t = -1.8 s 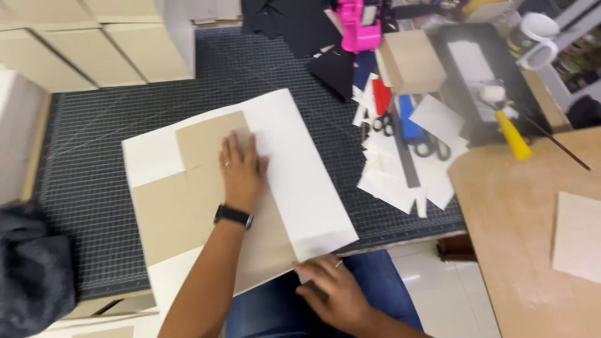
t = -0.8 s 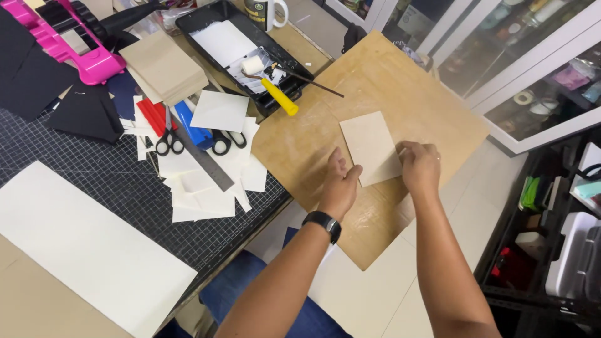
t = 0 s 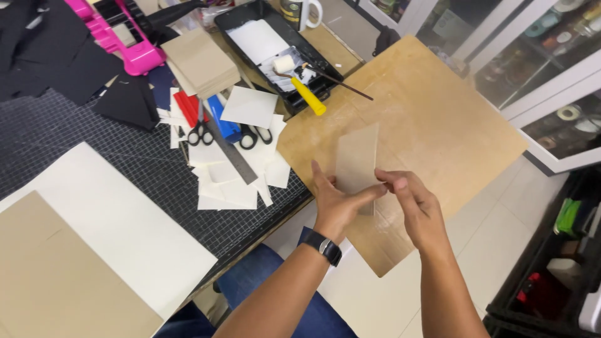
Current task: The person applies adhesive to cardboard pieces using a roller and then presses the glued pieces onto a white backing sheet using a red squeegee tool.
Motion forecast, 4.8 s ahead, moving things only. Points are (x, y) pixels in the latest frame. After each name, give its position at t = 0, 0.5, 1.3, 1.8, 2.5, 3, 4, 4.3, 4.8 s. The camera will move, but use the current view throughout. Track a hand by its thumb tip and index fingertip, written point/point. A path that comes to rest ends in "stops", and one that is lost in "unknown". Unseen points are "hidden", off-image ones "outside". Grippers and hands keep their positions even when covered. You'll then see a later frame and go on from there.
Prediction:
small tan cardboard rectangle: (357, 167) (264, 225) (107, 238) (108, 233) (109, 234) (108, 235) (112, 233) stops
left hand: (390, 190)/(314, 164) (278, 260)/(227, 217) (66, 256)/(54, 243) (69, 253)/(56, 235) (71, 251)/(69, 234) stops
right hand: (398, 176)/(377, 174) (270, 239)/(263, 215) (76, 270)/(100, 214) (79, 263)/(101, 213) (79, 264)/(102, 213) (76, 266)/(103, 215) (91, 261)/(100, 215) stops

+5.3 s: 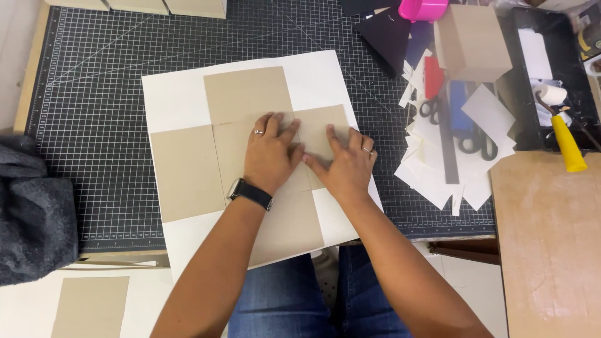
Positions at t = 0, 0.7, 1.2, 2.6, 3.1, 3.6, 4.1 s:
left hand: (300, 147)/(297, 124) (305, 159)/(296, 120) (307, 160)/(295, 118) (314, 180)/(295, 116) (314, 178)/(295, 117) (313, 181)/(299, 128) (215, 169)/(209, 134)
right hand: (305, 160)/(330, 128) (318, 164)/(338, 125) (317, 167)/(337, 125) (344, 171)/(337, 116) (354, 187)/(333, 121) (352, 188)/(334, 115) (350, 187)/(334, 114)

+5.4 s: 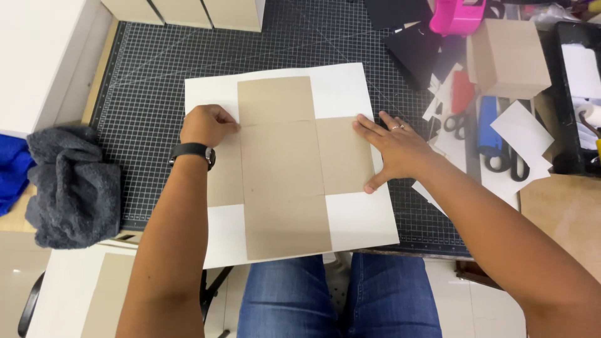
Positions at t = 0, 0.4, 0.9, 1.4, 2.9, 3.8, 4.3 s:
small tan cardboard rectangle: (345, 155) (345, 156) (346, 157) (344, 156) (352, 165) hidden hidden
white backing sheet with cardboard panels: (282, 160) (282, 160) (282, 160) (282, 161) (273, 174) (301, 165) (301, 162)
left hand: (236, 130)/(233, 126) (228, 129)/(231, 125) (241, 151)/(238, 132) (241, 205)/(236, 132) (234, 272)/(224, 261) (306, 192)/(290, 158) (351, 171)/(334, 136)
right hand: (363, 197)/(355, 126) (362, 197)/(354, 126) (364, 197)/(354, 126) (363, 197)/(352, 126) (306, 239)/(283, 218) (406, 152)/(403, 165) (447, 97)/(465, 94)

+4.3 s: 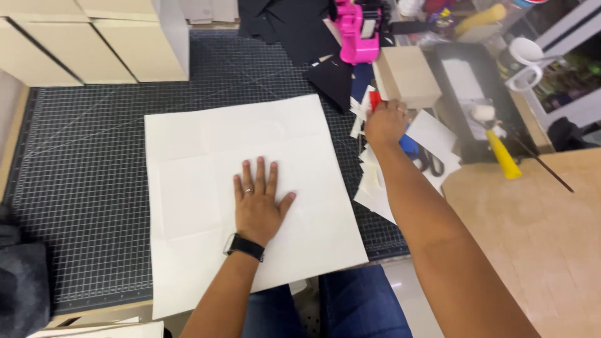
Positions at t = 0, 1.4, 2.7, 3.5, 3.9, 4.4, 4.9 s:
red squeegee: (377, 103) (257, 147) (254, 136) (234, 146) (228, 145) (225, 140) (226, 94)
left hand: (296, 195)/(275, 165) (262, 192)/(232, 164) (262, 194)/(232, 165) (260, 194)/(231, 164) (260, 192)/(232, 162) (256, 189)/(234, 163) (254, 185)/(232, 162)
right hand: (368, 112)/(382, 108) (260, 152)/(253, 146) (255, 141)/(248, 137) (240, 154)/(231, 147) (233, 157)/(226, 145) (229, 150)/(223, 141) (231, 98)/(225, 96)

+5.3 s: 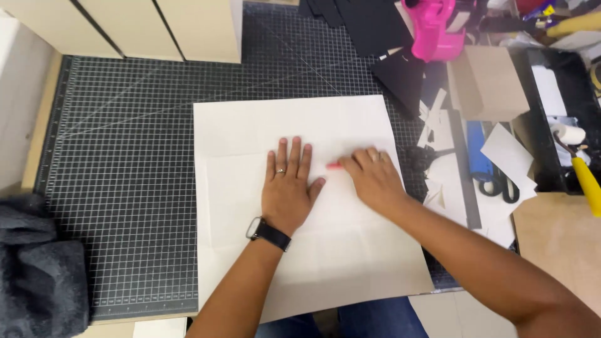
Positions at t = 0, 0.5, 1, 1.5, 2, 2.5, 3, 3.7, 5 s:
red squeegee: (347, 164) (339, 90) (328, 92) (329, 87) (356, 139) (367, 157) (394, 224) (339, 237) (300, 249)
left hand: (324, 180)/(308, 148) (330, 163)/(310, 138) (338, 166)/(328, 134) (338, 167)/(329, 135) (341, 174)/(316, 132) (345, 180)/(330, 146) (355, 207)/(341, 168) (314, 179)/(315, 154) (303, 201)/(305, 171)
right hand: (350, 171)/(342, 163) (342, 97)/(341, 91) (329, 97)/(327, 89) (329, 94)/(331, 84) (355, 147)/(356, 142) (365, 165)/(365, 149) (393, 232)/(392, 217) (342, 247)/(333, 238) (301, 265)/(295, 254)

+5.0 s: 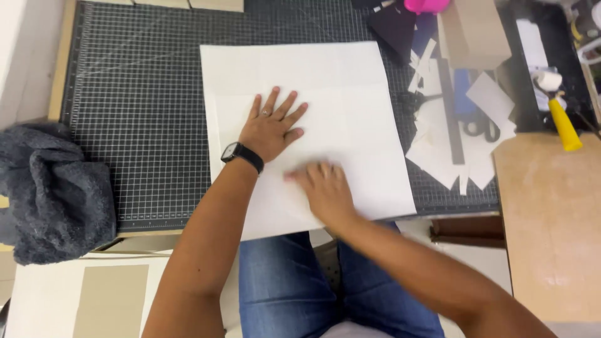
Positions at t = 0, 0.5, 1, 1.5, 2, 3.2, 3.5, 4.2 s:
white backing sheet with cardboard panels: (302, 133) (302, 133) (302, 133) (302, 133) (303, 135) (300, 105) stops
red squeegee: (302, 176) (292, 182) (287, 185) (356, 182) (371, 143) (355, 138) (359, 151) (356, 174)
right hand: (304, 189)/(298, 181) (293, 187)/(287, 183) (289, 188)/(282, 181) (352, 198)/(354, 177) (366, 153)/(372, 133) (359, 136)/(353, 134) (361, 156)/(353, 154) (359, 176)/(353, 172)

